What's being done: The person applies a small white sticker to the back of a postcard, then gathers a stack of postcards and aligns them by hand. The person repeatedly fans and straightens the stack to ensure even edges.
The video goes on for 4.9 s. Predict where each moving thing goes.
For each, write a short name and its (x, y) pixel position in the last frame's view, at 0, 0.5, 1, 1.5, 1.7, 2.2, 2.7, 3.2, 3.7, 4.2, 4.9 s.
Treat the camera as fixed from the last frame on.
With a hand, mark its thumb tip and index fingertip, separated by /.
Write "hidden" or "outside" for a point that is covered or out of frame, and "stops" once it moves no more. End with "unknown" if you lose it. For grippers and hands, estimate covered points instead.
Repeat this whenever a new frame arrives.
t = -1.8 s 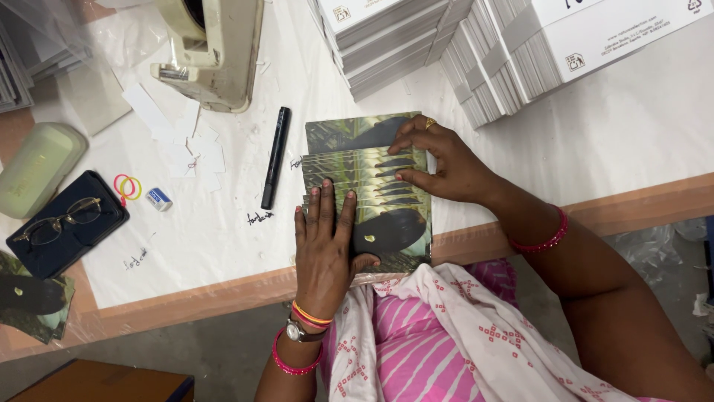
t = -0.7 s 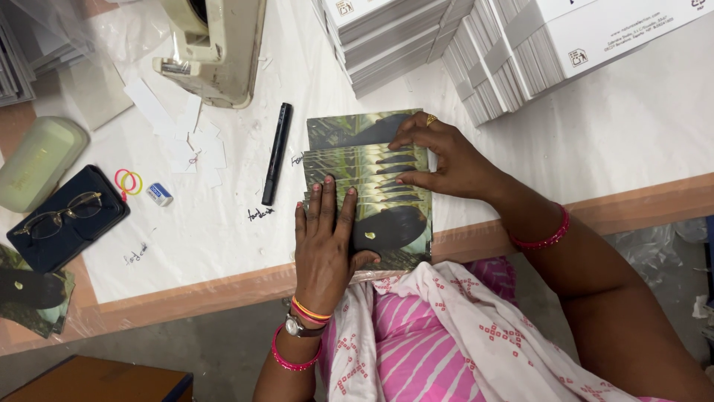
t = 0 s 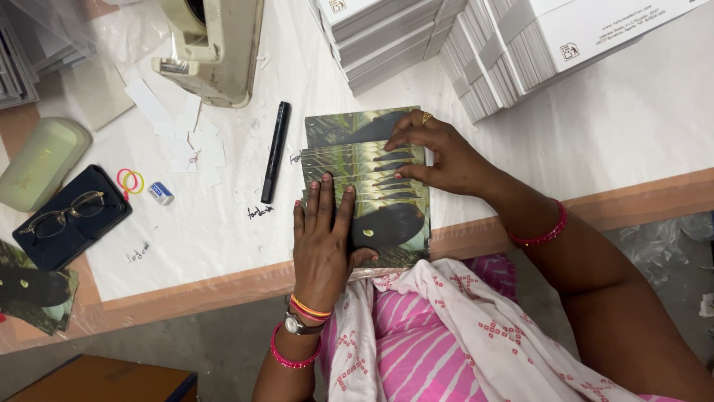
left hand: (379, 256)/(349, 185) (379, 256)/(347, 187) (382, 259)/(348, 188) (382, 260)/(346, 190) (381, 259)/(353, 193) (380, 258)/(361, 195) (380, 261)/(360, 197) stops
right hand: (396, 180)/(387, 153) (396, 191)/(390, 161) (396, 188)/(389, 160) (395, 198)/(389, 161) (395, 197)/(390, 159) (394, 195)/(388, 159) (395, 193)/(389, 159) (395, 193)/(389, 158) (395, 207)/(388, 158) stops

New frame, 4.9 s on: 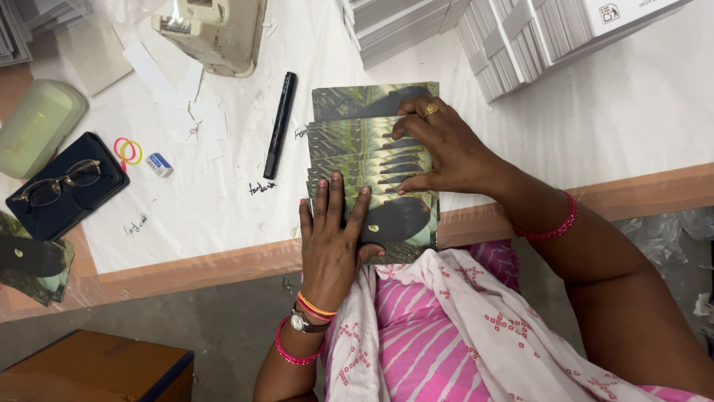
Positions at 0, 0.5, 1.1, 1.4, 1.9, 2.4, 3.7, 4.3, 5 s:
left hand: (384, 251)/(366, 185) (382, 253)/(373, 193) (386, 262)/(368, 204) (384, 260)/(368, 203) (382, 260)/(369, 200) (383, 259)/(371, 199) (381, 255)/(366, 195) (379, 253)/(364, 194) (383, 249)/(360, 191)
right hand: (401, 196)/(396, 137) (401, 193)/(396, 135) (400, 192)/(394, 134) (400, 193)/(395, 134) (401, 193)/(394, 134) (404, 196)/(395, 138) (404, 194)/(393, 138) (405, 177)/(402, 129) (446, 220)/(477, 158)

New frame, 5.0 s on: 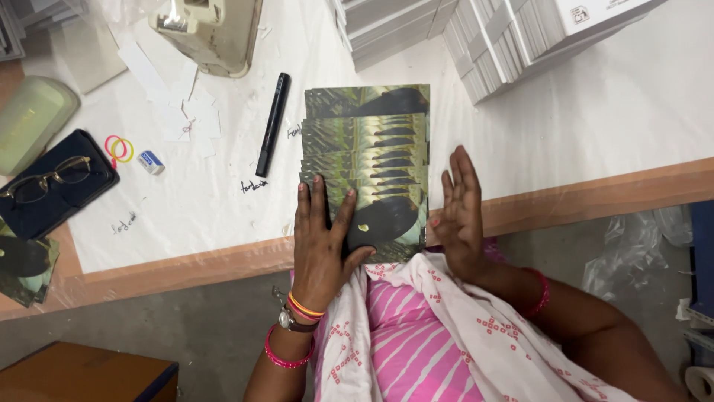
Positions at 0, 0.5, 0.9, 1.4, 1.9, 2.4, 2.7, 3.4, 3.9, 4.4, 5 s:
left hand: (375, 247)/(352, 189) (295, 242)/(275, 174) (307, 243)/(293, 169) (315, 240)/(296, 167) (308, 236)/(294, 163) (324, 232)/(299, 164) (323, 234)/(300, 165) (363, 216)/(304, 167) (369, 221)/(320, 156) (366, 199)/(324, 130) (350, 173)/(331, 134)
right hand: (437, 216)/(467, 156) (462, 230)/(462, 154) (457, 226)/(448, 153) (433, 222)/(435, 154) (397, 208)/(434, 145) (388, 211)/(428, 152) (386, 213)/(425, 156) (391, 224)/(414, 160) (393, 245)/(421, 164) (390, 265)/(421, 177) (389, 252)/(418, 179)

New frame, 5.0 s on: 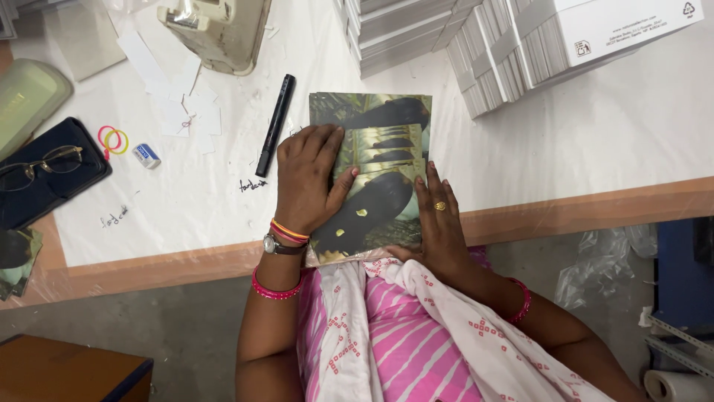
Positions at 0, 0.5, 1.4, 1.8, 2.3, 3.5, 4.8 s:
stack of black panther postcards: (365, 194) (360, 195) (372, 216) (385, 239) (383, 216) (370, 179) (369, 176)
left hand: (356, 168)/(339, 129) (287, 197)/(271, 161) (318, 223)/(282, 190) (336, 268)/(320, 210) (358, 241)/(303, 190) (338, 200)/(311, 158) (354, 208)/(321, 163)
right hand: (386, 250)/(419, 179) (383, 256)/(420, 179) (414, 227)/(457, 174) (415, 241)/(440, 204) (418, 243)/(454, 175) (407, 213)/(437, 155) (393, 249)/(407, 168)

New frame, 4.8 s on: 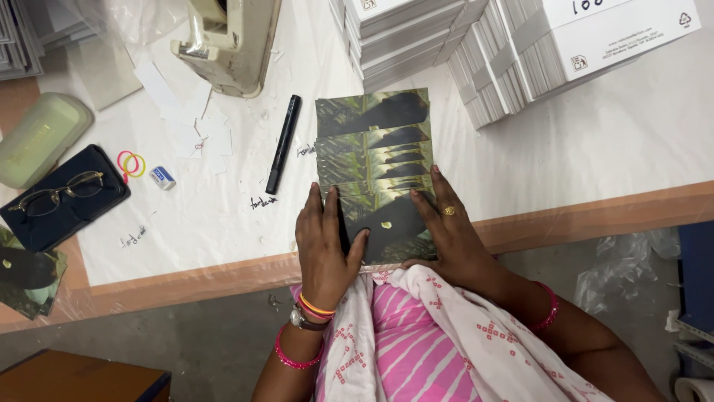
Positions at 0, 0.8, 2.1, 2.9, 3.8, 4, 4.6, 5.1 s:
left hand: (361, 229)/(328, 187) (368, 217)/(332, 178) (368, 214)/(332, 177) (363, 211)/(330, 178) (368, 217)/(336, 176) (373, 223)/(343, 181) (359, 264)/(352, 184) (353, 251)/(354, 182)
right hand: (401, 267)/(411, 189) (402, 260)/(413, 186) (402, 254)/(412, 184) (403, 254)/(414, 188) (399, 252)/(411, 184) (400, 254)/(413, 185) (402, 251)/(418, 185) (411, 239)/(416, 176)

